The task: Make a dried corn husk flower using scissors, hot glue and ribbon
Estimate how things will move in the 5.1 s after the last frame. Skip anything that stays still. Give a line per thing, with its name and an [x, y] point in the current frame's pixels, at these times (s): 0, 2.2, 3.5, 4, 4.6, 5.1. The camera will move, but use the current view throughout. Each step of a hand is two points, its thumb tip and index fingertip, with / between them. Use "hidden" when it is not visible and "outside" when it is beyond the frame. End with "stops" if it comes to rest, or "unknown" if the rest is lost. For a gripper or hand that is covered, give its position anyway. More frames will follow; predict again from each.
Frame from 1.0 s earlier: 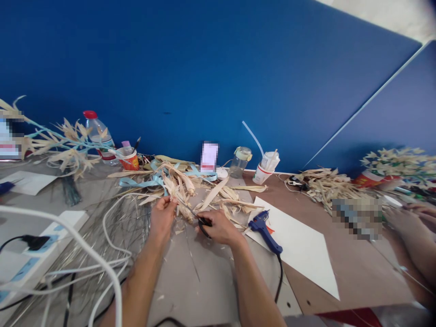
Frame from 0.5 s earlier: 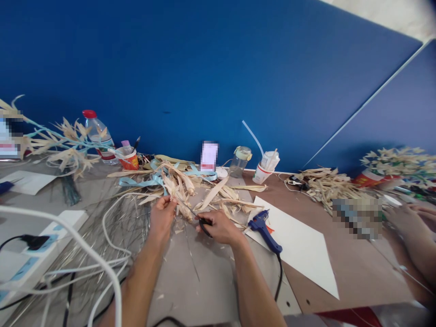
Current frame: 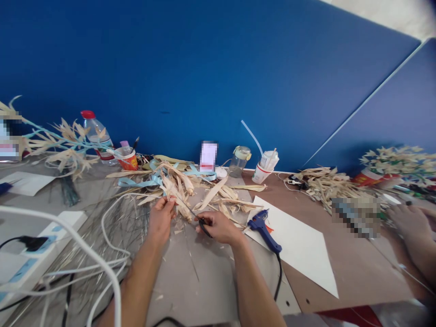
black-handled scissors: [198, 219] [205, 226] [205, 226] [209, 224] [205, 226] [205, 227]
right hand: [197, 229]/[194, 226] [205, 239]/[204, 237] [204, 240]/[201, 237] [205, 235]/[201, 228] [207, 239]/[202, 236] [206, 237]/[202, 237]

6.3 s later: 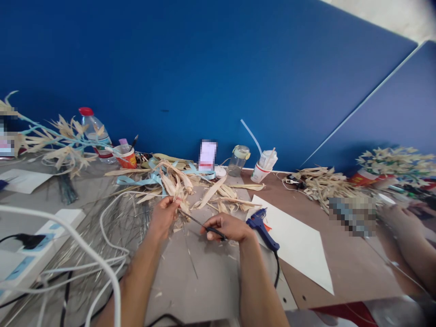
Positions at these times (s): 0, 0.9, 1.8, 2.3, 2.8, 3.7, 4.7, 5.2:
black-handled scissors: [204, 226] [210, 201] [205, 205] [209, 209] [209, 212] [210, 216] stops
wire stem with corn husk flower: [177, 202] [183, 202] [186, 203] [188, 203] [195, 204] [186, 202] stops
wide corn husk piece: [212, 192] [212, 192] [212, 192] [212, 192] [212, 192] [212, 192] [225, 170] [204, 186]
narrow corn husk strip: hidden hidden hidden hidden hidden hidden [232, 179] [227, 171]
left hand: [183, 199]/[180, 202] [190, 200]/[184, 201] [192, 201]/[187, 205] [191, 201]/[186, 206] [196, 204]/[191, 206] [191, 201]/[187, 202] [186, 200]/[184, 201] [186, 199]/[184, 202]
right hand: [205, 238]/[200, 236] [211, 211]/[215, 198] [207, 212]/[210, 204] [209, 216]/[213, 213] [201, 203]/[199, 202] [224, 201]/[220, 203] [228, 180]/[222, 181] [230, 183]/[222, 179]

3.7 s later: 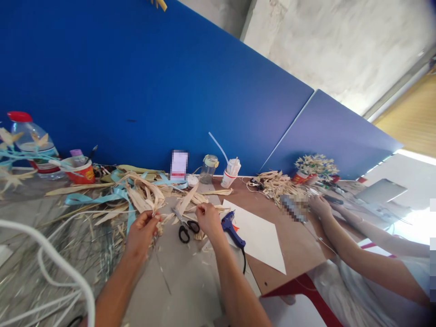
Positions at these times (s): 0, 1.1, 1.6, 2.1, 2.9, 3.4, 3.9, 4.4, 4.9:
wide corn husk piece: [186, 201] [194, 181] [173, 198] stops
narrow corn husk strip: hidden [203, 188] [198, 180] [164, 208] [169, 213] [168, 216] [168, 214] stops
right hand: [197, 209]/[193, 213] [200, 189]/[195, 190] [202, 191]/[195, 189] [164, 210]/[163, 224] [170, 212]/[168, 225] [169, 217]/[172, 227] [170, 213]/[167, 225] [169, 212]/[171, 229] [168, 213]/[171, 231]

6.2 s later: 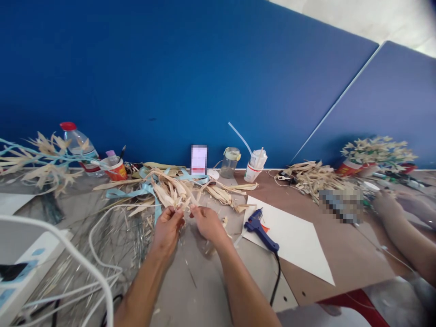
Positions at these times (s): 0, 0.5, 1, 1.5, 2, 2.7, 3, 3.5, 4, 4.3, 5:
right hand: [192, 204]/[190, 219] [188, 206]/[188, 223] [195, 203]/[202, 221] [201, 202]/[199, 194] [196, 206]/[196, 208] [191, 217]/[190, 220] [196, 215]/[194, 217] [189, 213]/[186, 214] [198, 203]/[200, 208] [198, 202]/[200, 207] [195, 205]/[197, 209]

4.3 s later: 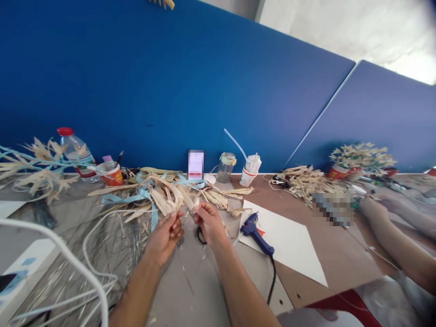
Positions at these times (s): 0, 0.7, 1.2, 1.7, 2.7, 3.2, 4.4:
left hand: [179, 212]/[182, 214] [186, 215]/[180, 222] stops

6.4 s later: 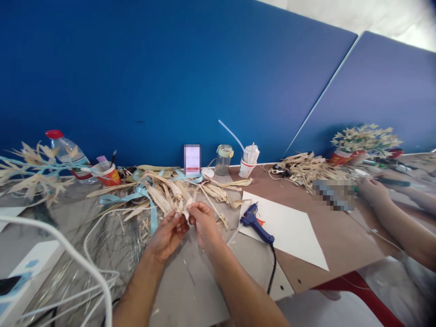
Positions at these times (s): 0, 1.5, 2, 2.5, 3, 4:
blue hot glue gun: [255, 222] [255, 222] [255, 222] [250, 218] [258, 210] [222, 225]
wire stem with corn husk flower: [184, 213] [180, 214] [170, 215] [170, 219] stops
left hand: [181, 214]/[178, 220] [180, 213]/[177, 212] [172, 213]/[167, 221] [170, 216]/[166, 226] [167, 218]/[166, 225] [168, 219]/[166, 220]
right hand: [188, 207]/[190, 211] [187, 208]/[189, 213] [207, 197]/[207, 201] [254, 230]/[254, 222] [264, 216]/[260, 215] [228, 234]/[214, 237]

